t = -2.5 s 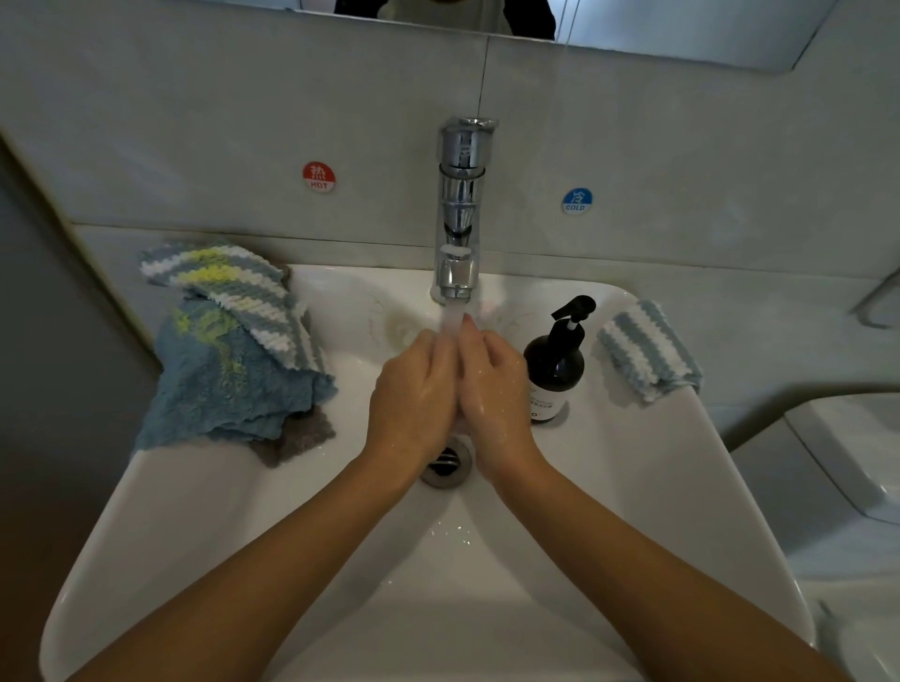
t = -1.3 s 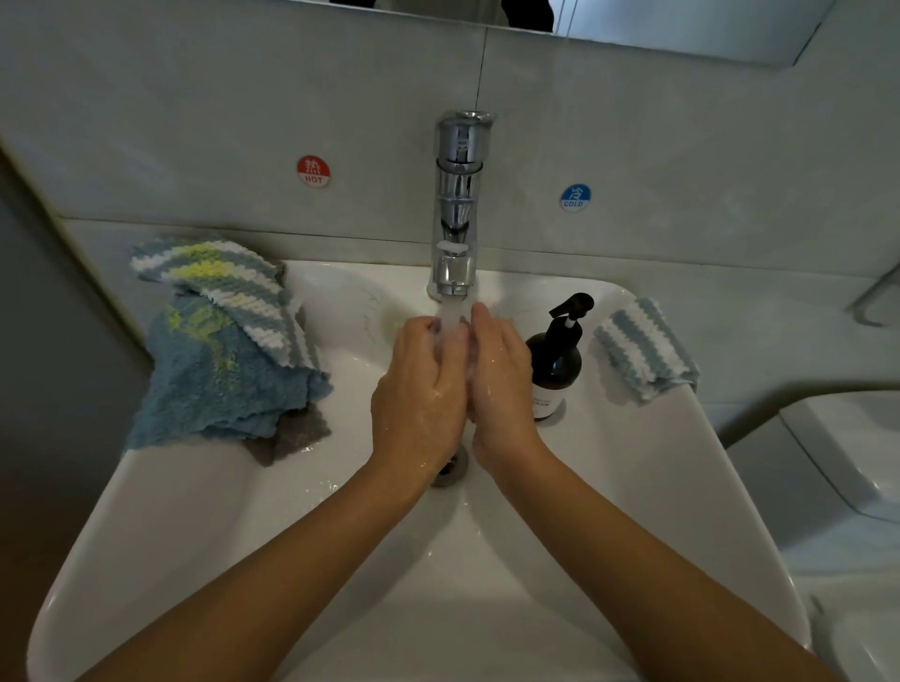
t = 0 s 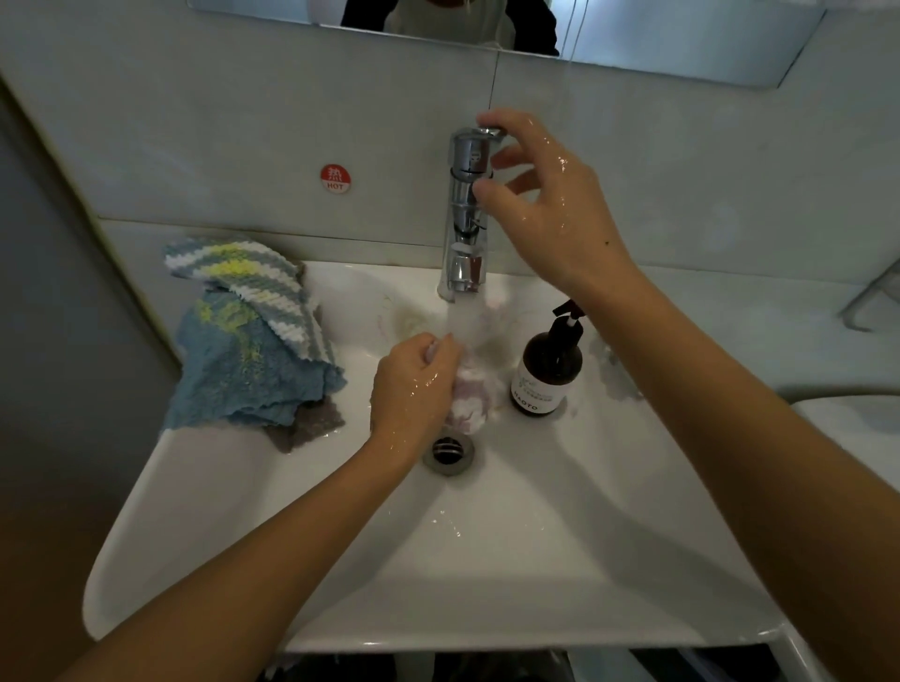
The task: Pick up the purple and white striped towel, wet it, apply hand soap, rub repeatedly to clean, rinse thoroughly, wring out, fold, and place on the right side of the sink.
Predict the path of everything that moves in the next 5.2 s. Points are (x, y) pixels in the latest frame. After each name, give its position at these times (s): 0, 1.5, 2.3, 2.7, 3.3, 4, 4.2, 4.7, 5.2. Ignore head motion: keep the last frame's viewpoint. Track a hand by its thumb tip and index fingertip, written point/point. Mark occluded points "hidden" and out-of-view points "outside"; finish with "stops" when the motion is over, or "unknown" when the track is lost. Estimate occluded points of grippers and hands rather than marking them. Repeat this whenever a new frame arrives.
purple and white striped towel: (467, 402) (497, 347) (484, 346) (459, 345) (460, 355) (461, 366) (438, 360) (482, 403) (477, 345)
left hand: (450, 333)/(440, 375) (461, 309)/(492, 345) (453, 306)/(467, 311) (477, 313)/(489, 374) (465, 336)/(477, 391) (445, 305)/(434, 350) (394, 305)/(387, 345) (457, 284)/(435, 307) (466, 295)/(489, 277)
right hand: (481, 170)/(482, 106) (475, 324)/(463, 361) (468, 321)/(457, 321) (489, 316)/(462, 359) (481, 342)/(481, 377) (473, 320)/(481, 332) (472, 346)/(467, 346) (449, 329)/(451, 320) (504, 278)/(470, 274)

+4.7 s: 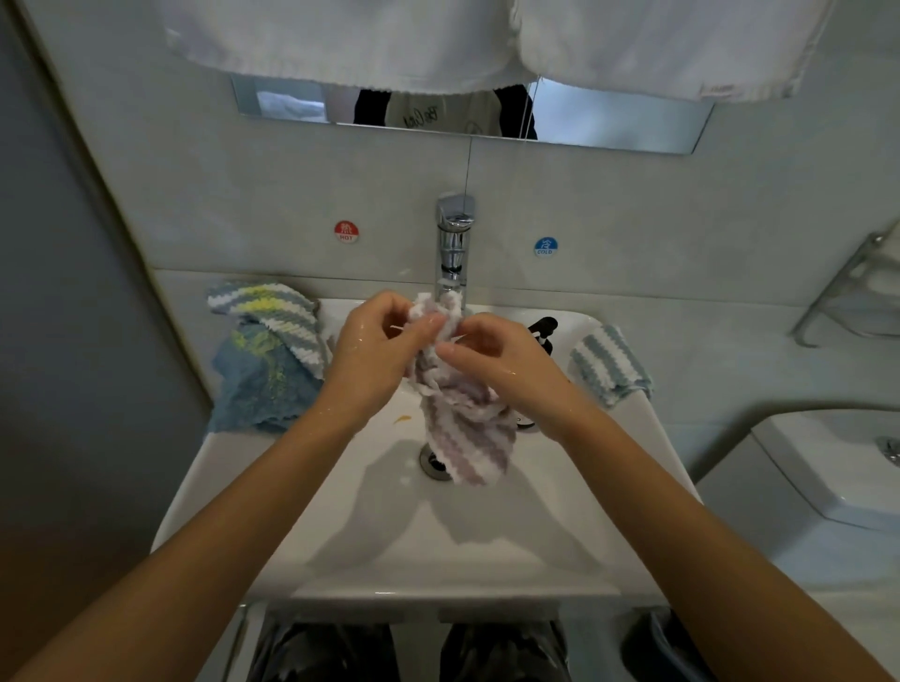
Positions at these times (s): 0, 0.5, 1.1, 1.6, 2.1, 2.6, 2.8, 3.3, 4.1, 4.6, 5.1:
purple and white striped towel: (461, 401) (455, 355) (459, 328) (452, 342) (448, 349) (445, 329) (440, 345) (459, 318) (448, 325) (443, 311) (441, 329)
left hand: (439, 309)/(424, 327) (445, 316)/(461, 301) (409, 266)/(418, 268) (409, 245)/(424, 244) (389, 244)/(403, 243) (374, 244)/(368, 247) (359, 250)/(371, 255) (350, 228)/(357, 245) (349, 235)/(373, 202) (342, 238)/(369, 221) (352, 241)/(361, 249)
right hand: (433, 342)/(436, 337) (475, 303)/(450, 301) (480, 312)/(491, 299) (483, 335)/(507, 315) (496, 327)/(533, 310) (538, 294)/(534, 261) (542, 288)/(554, 286) (562, 241)/(569, 252) (557, 253)/(531, 229) (552, 281)/(536, 245) (540, 294)/(534, 267)

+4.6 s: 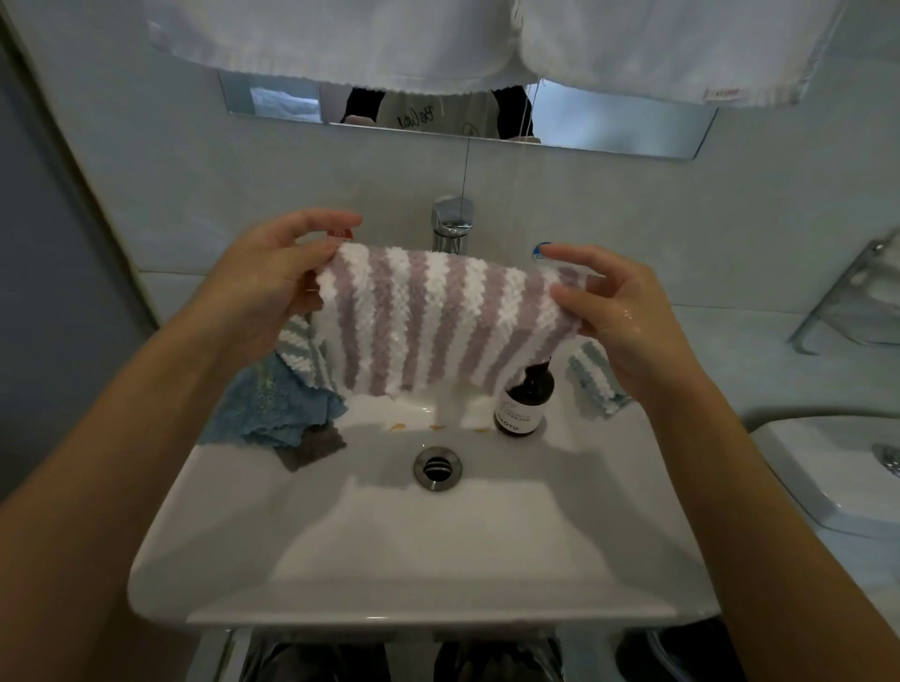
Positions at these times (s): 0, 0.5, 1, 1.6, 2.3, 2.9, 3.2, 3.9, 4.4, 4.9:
purple and white striped towel: (440, 321) (438, 339) (450, 326) (473, 354) (464, 325) (468, 364) (493, 371) (585, 365) (667, 392) (671, 378)
left hand: (336, 243)/(363, 226) (346, 247)/(355, 255) (362, 285)/(354, 291) (431, 297)/(429, 309) (360, 270)/(359, 277) (444, 296)/(441, 311) (493, 340)/(512, 332) (546, 321)/(553, 322) (688, 357)/(684, 356) (642, 357)/(632, 340)
right hand: (553, 291)/(537, 253) (541, 304)/(535, 276) (549, 297)/(550, 310) (518, 301)/(507, 326) (584, 294)/(569, 301) (502, 307)/(503, 324) (491, 297)/(475, 316) (631, 306)/(615, 321) (713, 366)/(680, 350) (702, 328)/(689, 345)

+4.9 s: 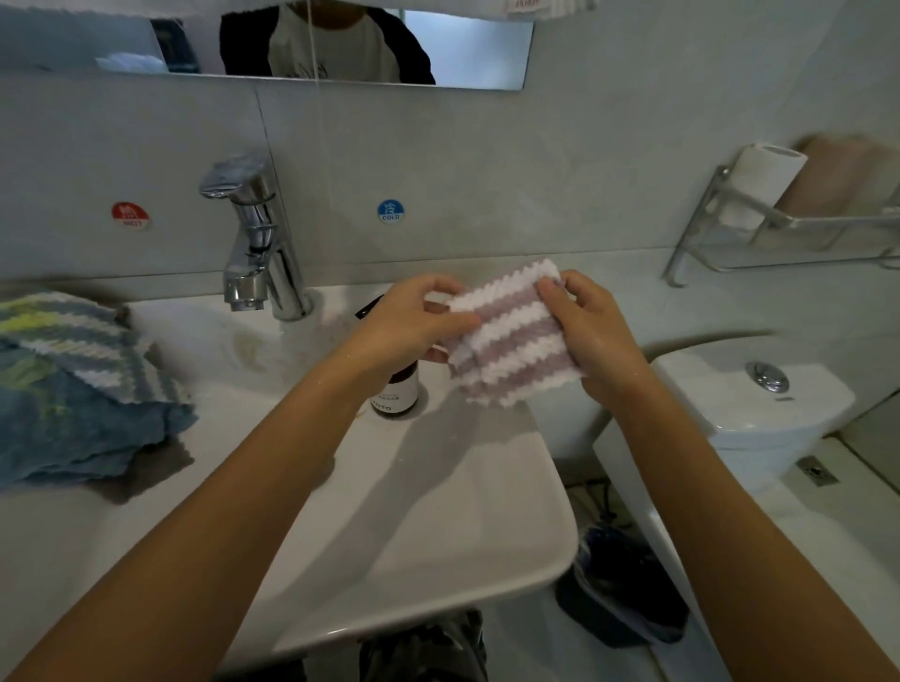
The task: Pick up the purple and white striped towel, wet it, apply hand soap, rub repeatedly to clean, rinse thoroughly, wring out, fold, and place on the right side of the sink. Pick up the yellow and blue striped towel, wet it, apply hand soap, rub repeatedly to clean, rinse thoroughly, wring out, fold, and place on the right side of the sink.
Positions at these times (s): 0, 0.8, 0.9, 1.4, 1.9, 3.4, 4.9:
purple and white striped towel: (513, 335) (497, 354) (496, 355) (493, 355) (479, 353) stops
yellow and blue striped towel: (77, 342) (77, 342) (77, 342) (77, 342) (77, 342) (287, 368) (302, 398)
left hand: (480, 316)/(472, 299) (473, 343)/(465, 331) (471, 347)/(462, 331) (505, 364)/(483, 312) (289, 403)/(299, 407) (261, 351)/(253, 304) (281, 381)/(288, 337)
right hand: (541, 276)/(532, 297) (517, 333)/(509, 314) (515, 330)/(501, 320) (498, 345)/(498, 313) (326, 348)/(322, 348) (267, 259)/(281, 235) (223, 156)/(229, 144)

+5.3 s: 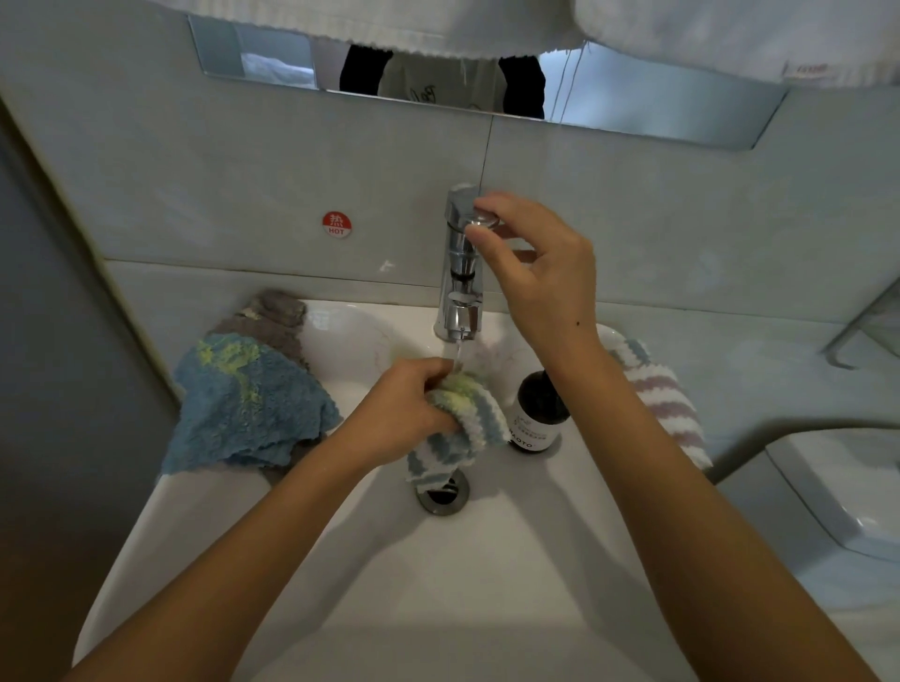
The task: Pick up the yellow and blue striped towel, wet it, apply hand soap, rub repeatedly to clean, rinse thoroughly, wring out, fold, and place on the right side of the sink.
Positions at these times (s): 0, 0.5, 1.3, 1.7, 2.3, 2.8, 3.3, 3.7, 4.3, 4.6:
yellow and blue striped towel: (460, 425) (501, 431) (529, 417) (528, 413) (512, 411) (439, 404) (462, 421) (462, 425) (461, 390) (446, 385)
black soap bottle pump: (571, 349) (571, 349) (556, 361) (558, 364) (563, 355) stops
left hand: (465, 419)/(479, 372) (505, 423)/(506, 402) (552, 389)/(531, 370) (553, 386)/(533, 368) (540, 398)/(525, 371) (461, 399)/(442, 352) (451, 437)/(444, 384) (422, 381)/(417, 417) (459, 345)/(444, 375) (465, 357)/(452, 383)
right hand: (476, 218)/(476, 194) (555, 329)/(540, 306) (571, 380)/(559, 331) (558, 370)/(555, 336) (548, 377)/(557, 334) (449, 391)/(470, 356) (470, 402)/(465, 396) (473, 392)/(474, 399) (466, 353)/(479, 355) (475, 354)/(459, 376)

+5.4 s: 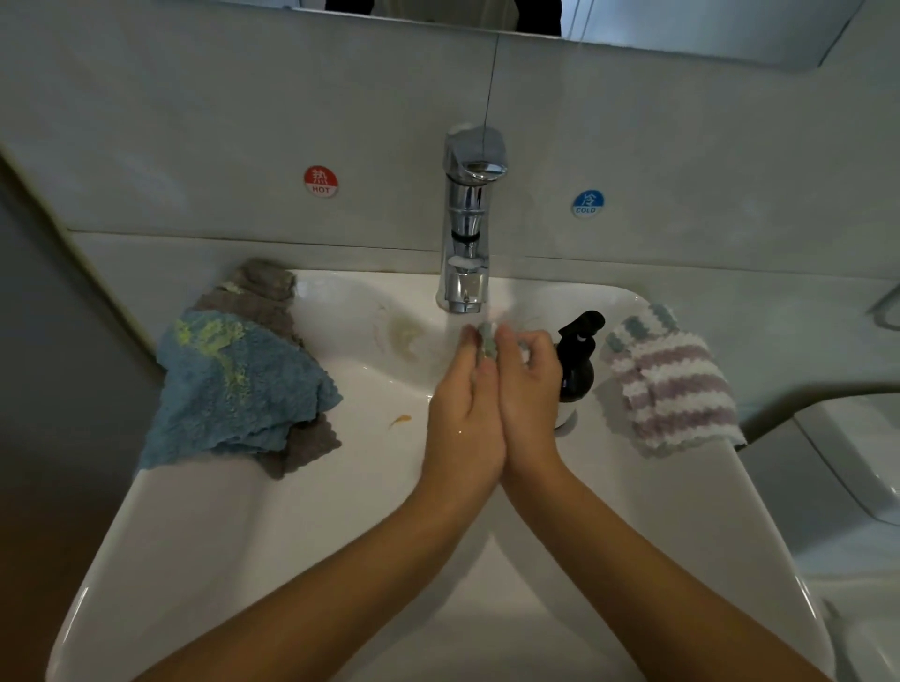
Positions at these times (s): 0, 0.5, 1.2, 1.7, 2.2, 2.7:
yellow and blue striped towel: (489, 342) (499, 342) (483, 349) (487, 346) (454, 366) (461, 351)
left hand: (483, 353)/(492, 316) (491, 358)/(487, 306) (473, 357)/(484, 316) (490, 357)/(492, 311) (431, 317)/(464, 321) (458, 318)/(469, 312)
right hand: (500, 325)/(494, 345) (505, 318)/(493, 338) (495, 329)/(480, 334) (501, 324)/(485, 328) (429, 357)/(423, 337) (447, 349)/(452, 311)

